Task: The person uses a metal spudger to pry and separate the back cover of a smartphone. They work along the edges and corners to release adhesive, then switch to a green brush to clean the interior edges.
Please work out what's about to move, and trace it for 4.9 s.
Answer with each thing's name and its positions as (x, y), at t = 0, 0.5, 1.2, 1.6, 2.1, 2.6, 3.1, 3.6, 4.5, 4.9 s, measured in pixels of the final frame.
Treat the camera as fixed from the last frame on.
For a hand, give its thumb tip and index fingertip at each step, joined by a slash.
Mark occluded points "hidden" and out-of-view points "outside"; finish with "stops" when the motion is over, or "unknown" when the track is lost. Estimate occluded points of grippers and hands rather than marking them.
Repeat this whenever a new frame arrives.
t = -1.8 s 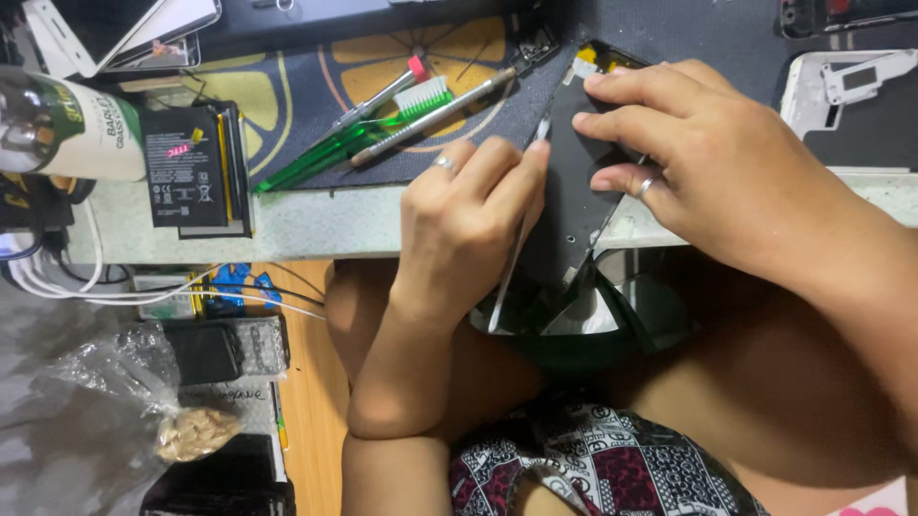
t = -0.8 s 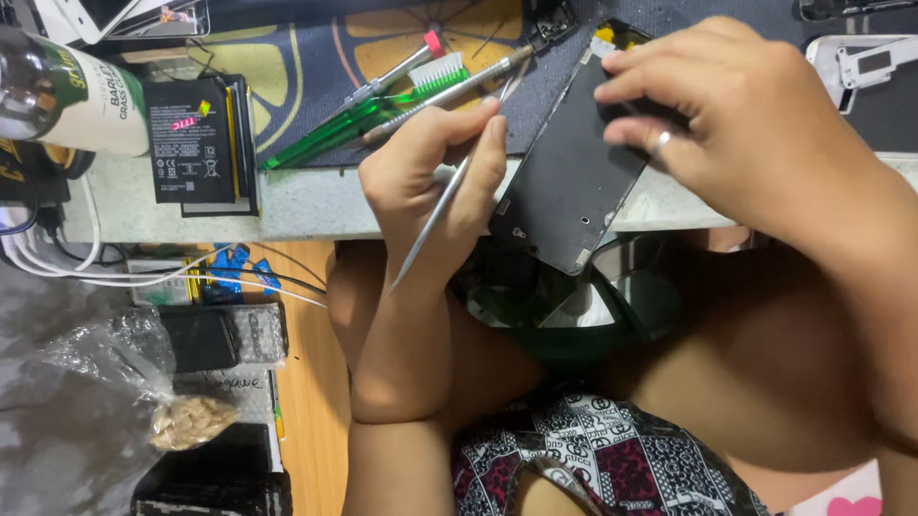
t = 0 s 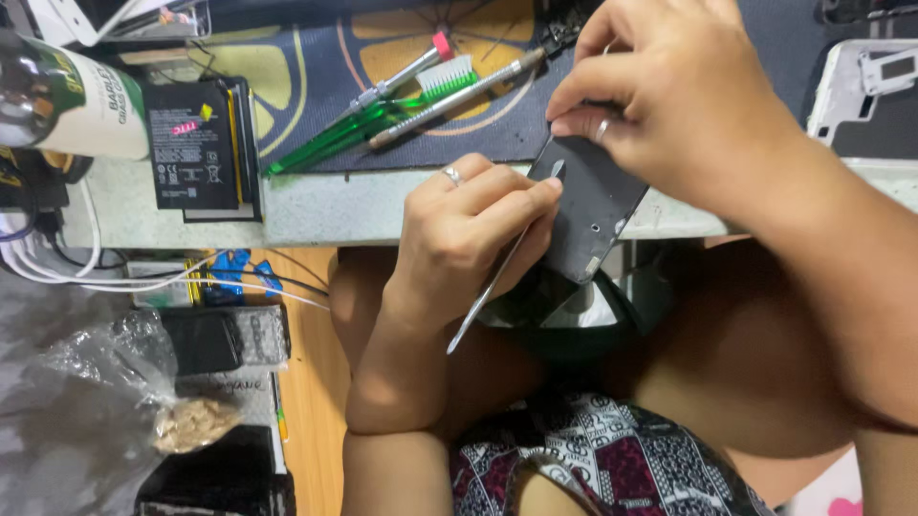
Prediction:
metal spudger: (506, 258) (509, 264) (518, 265) (511, 258) (514, 314) (499, 246) (509, 234) (502, 232) (512, 245) (516, 255)
smartphone screen assembly with yellow tape: (588, 161) (611, 161) (628, 151) (619, 151) (604, 174) (609, 208) (622, 214) (630, 214) (619, 207) (625, 212)
left hand: (550, 211)/(551, 193) (556, 206)/(558, 195) (562, 207)/(559, 204) (553, 205)/(556, 194) (560, 255)/(557, 248) (524, 185)/(527, 173) (523, 186)/(532, 152) (532, 168)/(535, 151) (549, 181)/(528, 195) (555, 193)/(542, 192)
right hand: (561, 129)/(575, 113) (584, 113)/(577, 115) outside (695, 245)/(641, 197) (593, 203)/(620, 83) (557, 153)/(548, 106) (561, 123)/(563, 104) (573, 118)/(565, 106) (553, 105)/(560, 98) (563, 102)/(566, 105)

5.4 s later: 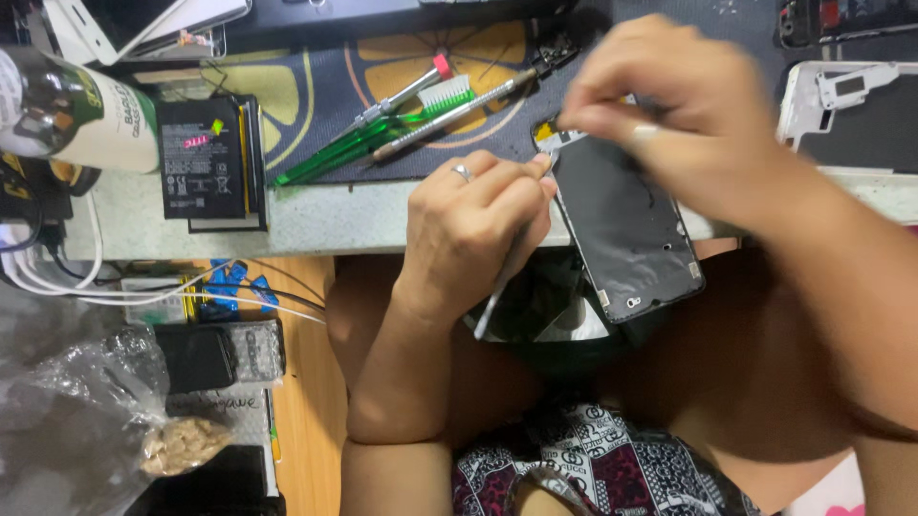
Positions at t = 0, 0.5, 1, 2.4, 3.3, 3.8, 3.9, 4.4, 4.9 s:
metal spudger: (514, 249) (500, 236) (507, 235) (499, 240) (504, 238) (504, 237) (504, 240) (510, 227) (499, 223)
smartphone screen assembly with yellow tape: (615, 209) (609, 196) (616, 203) (604, 200) (597, 206) (586, 223) (579, 231) stops
left hand: (553, 188)/(530, 201) (542, 181)/(520, 197) (549, 183)/(526, 197) (539, 182)/(522, 194) (539, 178)/(525, 189) (536, 186)/(525, 183) (536, 189)/(529, 181) (529, 176)/(531, 156) (530, 134)/(527, 141)
right hand: (585, 122)/(591, 115) (593, 328)/(560, 300) (573, 121)/(573, 106) (623, 272)/(623, 234) (607, 187)/(618, 105) (652, 278)/(578, 187) (640, 276)/(575, 194) (609, 241)/(588, 202) (610, 234)/(585, 204)

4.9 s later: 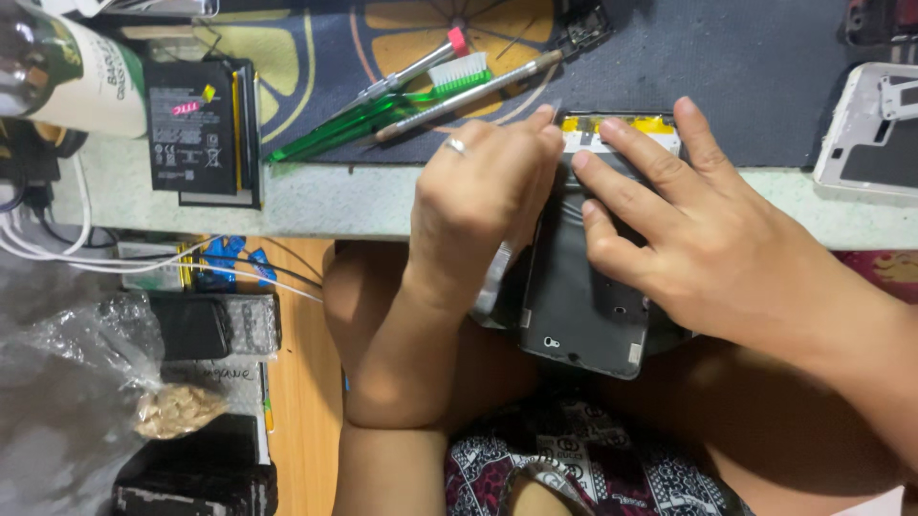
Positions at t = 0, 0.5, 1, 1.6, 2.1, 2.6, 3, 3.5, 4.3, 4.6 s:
metal spudger: (511, 232) (517, 237) (526, 238) (520, 248) (511, 240) (498, 247) (507, 247) (517, 240) (517, 241) (498, 242)
left hand: (551, 137)/(547, 146) (553, 170)/(544, 163) (556, 168)/(540, 169) (543, 195)/(539, 176) (530, 177)/(523, 164) (532, 187)/(534, 174) (538, 183)/(536, 171) (549, 174)/(540, 171) (544, 181)/(547, 162) (540, 175)/(536, 169)

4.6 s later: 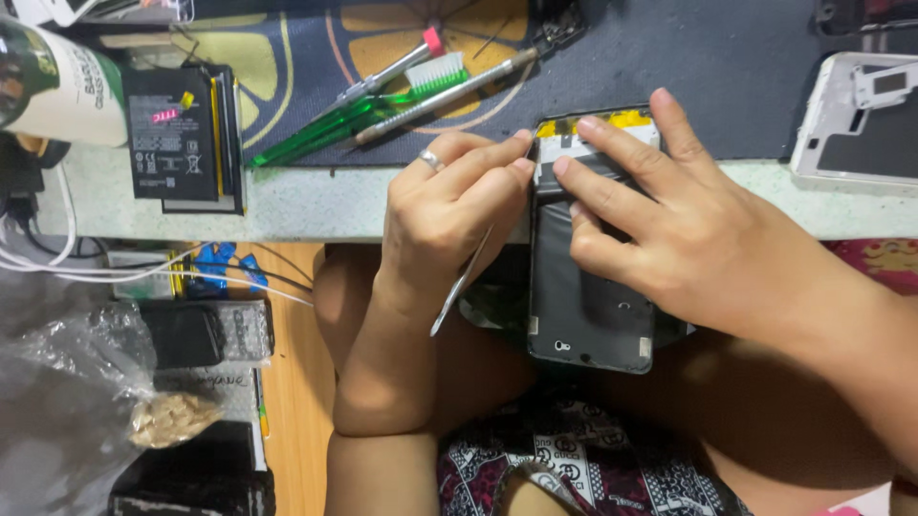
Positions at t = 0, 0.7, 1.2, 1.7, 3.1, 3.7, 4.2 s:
metal spudger: (485, 238) (511, 236) (503, 232) (491, 230) (499, 260) (519, 272) (523, 241)
left hand: (525, 169)/(519, 164) (534, 178)/(530, 160) (538, 179)/(534, 160) (530, 168)/(519, 175) (542, 194)/(532, 192) (547, 213)/(545, 187) (548, 195)/(553, 168)
right hand: (609, 236)/(597, 220) (606, 245)/(592, 224) (600, 245)/(590, 232) (600, 245)/(591, 229) (574, 248)/(608, 240) (578, 256)/(593, 235) (578, 247)/(597, 235)

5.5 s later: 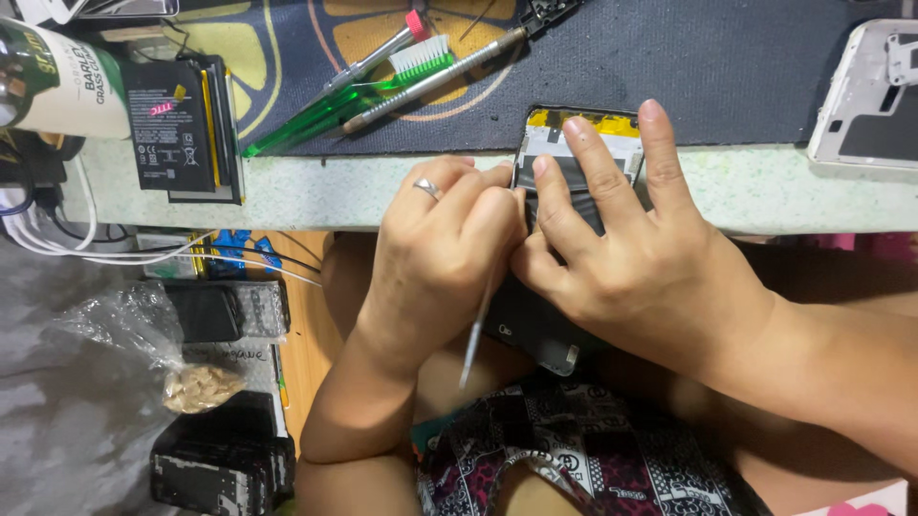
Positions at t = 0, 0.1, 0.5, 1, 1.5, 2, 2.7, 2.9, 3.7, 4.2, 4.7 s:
metal spudger: (491, 282) (497, 277) (508, 267) (457, 288) (486, 283) (463, 286) (486, 298) (472, 296) (512, 259) (505, 285) (494, 280)
smartphone screen assembly with yellow tape: (561, 238) (561, 240) (560, 242) (557, 259) (554, 257) (558, 257) (559, 256) (558, 257) (567, 250) (564, 252) (556, 254)
left hand: (519, 216)/(506, 209) (518, 211)/(509, 207) (536, 193)/(519, 196) (513, 212)/(490, 221) (519, 201)/(502, 211) (523, 188)/(508, 195) (509, 245)/(513, 212) (506, 246)/(511, 211) (534, 215)/(535, 172) (521, 234)/(525, 197) (518, 214)/(520, 184)
right hand: (544, 258)/(556, 225) (544, 258)/(556, 225) (550, 263)/(572, 236) (539, 263)/(561, 241) (547, 257)/(565, 242) (544, 256)/(565, 243) (546, 252)/(571, 245) (549, 256)/(573, 246) (552, 274)/(563, 238) stops

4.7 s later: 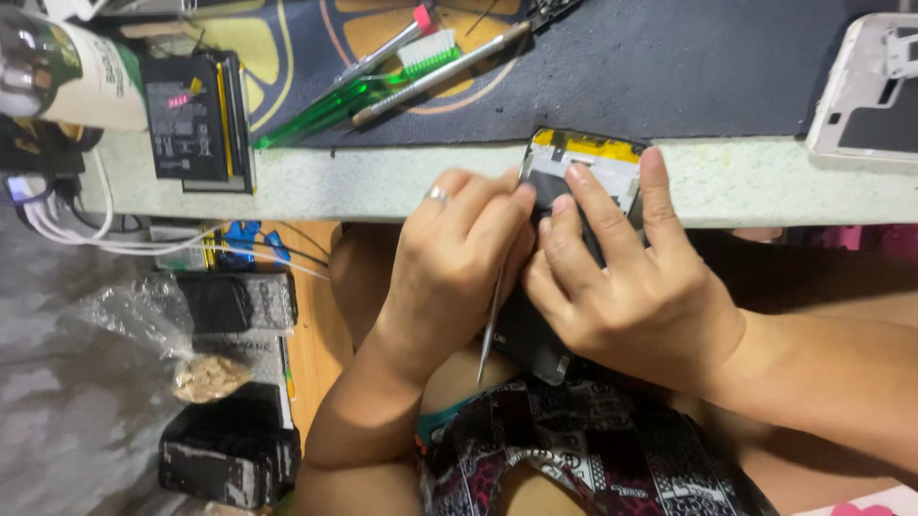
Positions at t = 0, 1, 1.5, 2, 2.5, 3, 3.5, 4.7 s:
metal spudger: (501, 278) (512, 234) (533, 211) (545, 211) (539, 221) (535, 201) (528, 207) (510, 201)
smartphone screen assembly with yellow tape: (562, 254) (599, 206) stops
left hand: (526, 214)/(528, 183) (547, 179)/(553, 157) (572, 143)/(566, 135) (577, 141)/(578, 128) (583, 141)/(581, 127) (576, 131)/(573, 117) (570, 133)/(564, 128) (554, 133)/(558, 117)
right hand: (552, 268)/(567, 238) (592, 197)/(608, 195) (593, 213)/(611, 191) (593, 215)/(612, 196) (596, 203)/(611, 191) (593, 203)/(612, 194) (589, 197)/(608, 191) (614, 215)/(610, 197)

